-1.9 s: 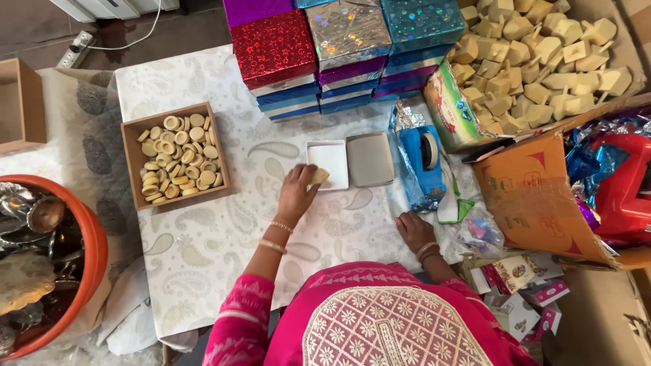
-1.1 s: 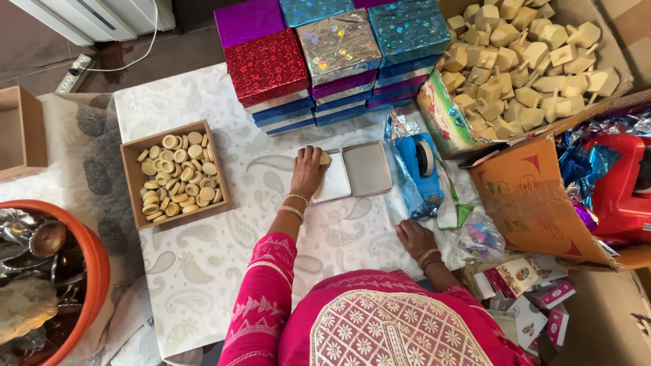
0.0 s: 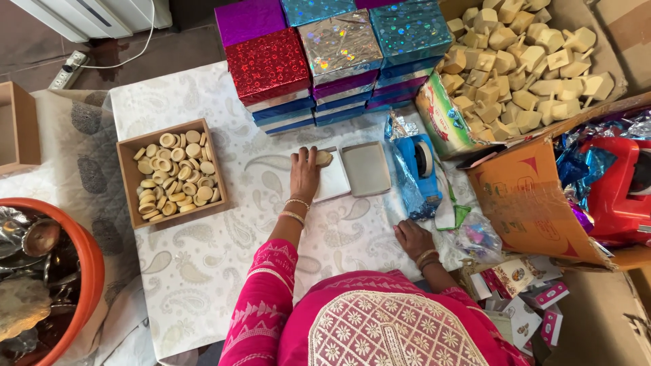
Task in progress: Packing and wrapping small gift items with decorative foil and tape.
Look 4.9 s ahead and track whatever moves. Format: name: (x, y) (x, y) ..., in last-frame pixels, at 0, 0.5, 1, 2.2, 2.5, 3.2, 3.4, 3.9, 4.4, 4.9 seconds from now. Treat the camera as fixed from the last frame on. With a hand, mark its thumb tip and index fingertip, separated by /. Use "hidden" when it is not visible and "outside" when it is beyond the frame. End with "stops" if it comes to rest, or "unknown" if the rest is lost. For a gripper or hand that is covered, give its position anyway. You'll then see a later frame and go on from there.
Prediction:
wooden spinning top: hidden hidden hidden hidden (463, 98) (486, 80) (513, 103) (339, 179) (326, 188) (326, 192)
left hand: (316, 167)/(315, 148) (322, 182)/(315, 160) (325, 196)/(318, 192) (308, 224)/(300, 199) (308, 225)/(300, 201) (310, 225)/(302, 206) (311, 228)/(305, 207) (309, 230)/(303, 209) (310, 232)/(303, 211) (312, 203)/(316, 186)
right hand: (395, 228)/(401, 230) (395, 227)/(401, 229) (395, 226)/(400, 228) (457, 93)/(463, 81) (459, 99)/(474, 90) (478, 85)/(494, 73) (530, 97)/(506, 87) (333, 185)/(334, 165) (327, 201)/(321, 180) (329, 198)/(318, 189)

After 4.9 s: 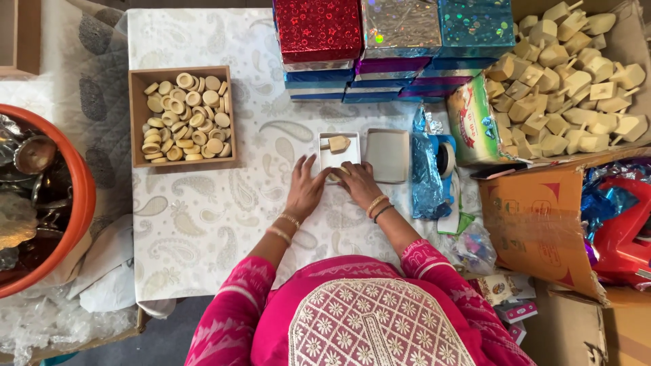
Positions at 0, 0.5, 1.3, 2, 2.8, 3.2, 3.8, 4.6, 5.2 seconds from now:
left hand: (321, 183)/(330, 167) (329, 161)/(340, 127) (288, 174)/(290, 158) (209, 140)/(193, 125) (196, 148)/(186, 137) (183, 141)/(180, 128) (209, 102)/(209, 72) (190, 109)/(190, 102) (217, 110)/(226, 83)
right hand: (339, 182)/(331, 170) (342, 183)/(330, 171) (366, 220)/(369, 218) (366, 217)/(371, 217) (367, 216)/(372, 216) (366, 215)/(372, 215) stops

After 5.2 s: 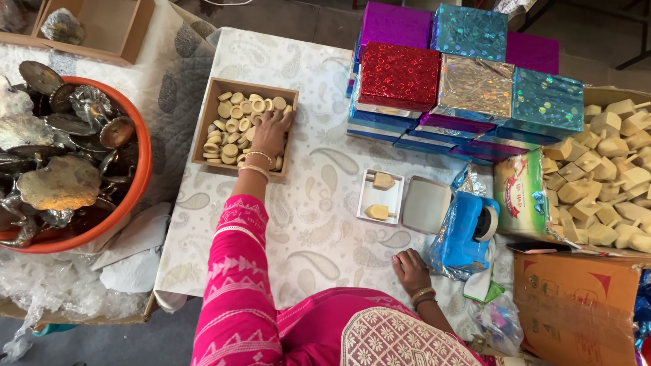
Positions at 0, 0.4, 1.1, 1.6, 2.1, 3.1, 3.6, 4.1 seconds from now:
round wooden disc: hidden hidden hidden hidden hidden (268, 153) (321, 208) (328, 209)
left hand: (278, 132)/(293, 110) (250, 136)/(251, 125) (269, 134)/(266, 120) (280, 163)/(280, 157) (237, 156)/(240, 146) (279, 160)/(268, 148) (324, 214)/(323, 202) (327, 219)/(330, 201)

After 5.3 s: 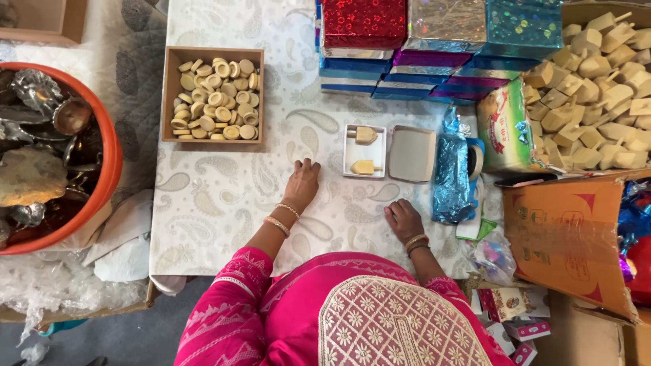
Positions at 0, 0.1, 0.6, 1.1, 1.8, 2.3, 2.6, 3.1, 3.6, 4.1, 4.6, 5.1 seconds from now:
round wooden disc: (314, 169) (318, 169) hidden hidden (353, 150) (353, 150) (353, 150) (353, 150) hidden hidden hidden hidden
orange printed box lid: (412, 154) (412, 154) (412, 154) (412, 154) (412, 154) (412, 154) (416, 151) (381, 170) (367, 144) (364, 147) (363, 148) (379, 141)
left hand: (312, 178)/(315, 169) (316, 175)/(319, 162) (356, 151)/(364, 139) (352, 157)/(363, 138) (331, 158)/(331, 148) (332, 182)/(333, 177) (358, 199)/(359, 194) (373, 189)/(365, 167) (360, 161)/(345, 135) (351, 168)/(339, 146) (350, 171)/(353, 148) (328, 199)/(329, 176)
right hand: (386, 208)/(391, 211) (386, 209)/(391, 210) (386, 209)/(391, 211) (385, 209)/(391, 211) (386, 209)/(392, 210) (397, 189)/(403, 178) (406, 181)/(406, 177) (395, 202)/(394, 187) (380, 164)/(389, 144) (379, 168)/(385, 150) (379, 169)/(380, 156) (397, 239)/(399, 233)

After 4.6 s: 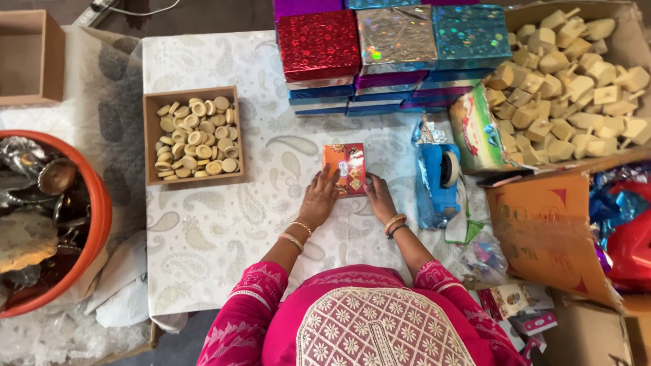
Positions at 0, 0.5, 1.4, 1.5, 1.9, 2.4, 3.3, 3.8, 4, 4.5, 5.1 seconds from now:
orange printed box lid: (345, 169) (361, 162) stops
red tape dispenser: (629, 244) (629, 244) (629, 244) (629, 244) (629, 244) (629, 244) outside outside outside outside outside
silver and blue foil sheet: hidden hidden hidden hidden (599, 209) (599, 209) (599, 209) (599, 209) (599, 209) (606, 218) (598, 223)
left hand: (337, 191)/(337, 170) (320, 221)/(318, 199) (319, 221)/(318, 199) (319, 221)/(318, 200) (313, 218)/(311, 197) (306, 221)/(306, 198) (398, 240)/(383, 234) (616, 247)/(621, 234) (580, 227)/(571, 214) (582, 228)/(608, 227) (591, 230)/(599, 229)
right hand: (366, 185)/(367, 173) (393, 252)/(395, 246) (394, 254)/(399, 248) (394, 256)/(400, 250) (421, 266)/(420, 263) (633, 302)/(617, 297) (625, 262)/outside outside outside outside outside

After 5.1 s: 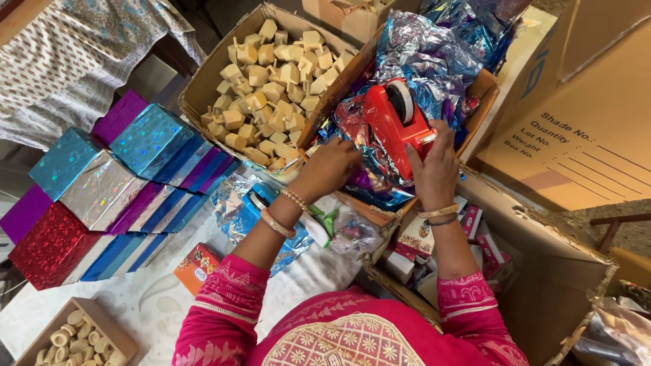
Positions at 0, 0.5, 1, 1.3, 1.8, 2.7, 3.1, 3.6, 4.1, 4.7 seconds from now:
red tape dispenser: (398, 127) (396, 127) (387, 126) (392, 121) (392, 121) (396, 125) (403, 113) (403, 116) (399, 126) (393, 129)
silver and blue foil sheet: (364, 155) (360, 162) (364, 164) (365, 158) (367, 162) (358, 166) (336, 168) (321, 172) (302, 166) (283, 178)
left hand: (352, 170)/(357, 164) (337, 149)/(343, 130) (353, 166)/(353, 161) (353, 172)/(355, 168) (357, 172)/(363, 151) (354, 164)/(359, 130) (322, 168)/(333, 136) (290, 197)/(300, 151) (247, 178)/(246, 155) (217, 190)/(216, 167)
right hand: (408, 146)/(434, 122) (407, 146)/(429, 123) (392, 154)/(400, 130) (371, 161)/(372, 147) (378, 154)/(381, 150) (403, 151)/(436, 121) (415, 143)/(451, 132) (418, 144)/(454, 136) (413, 148)/(444, 137) (407, 147)/(435, 134)

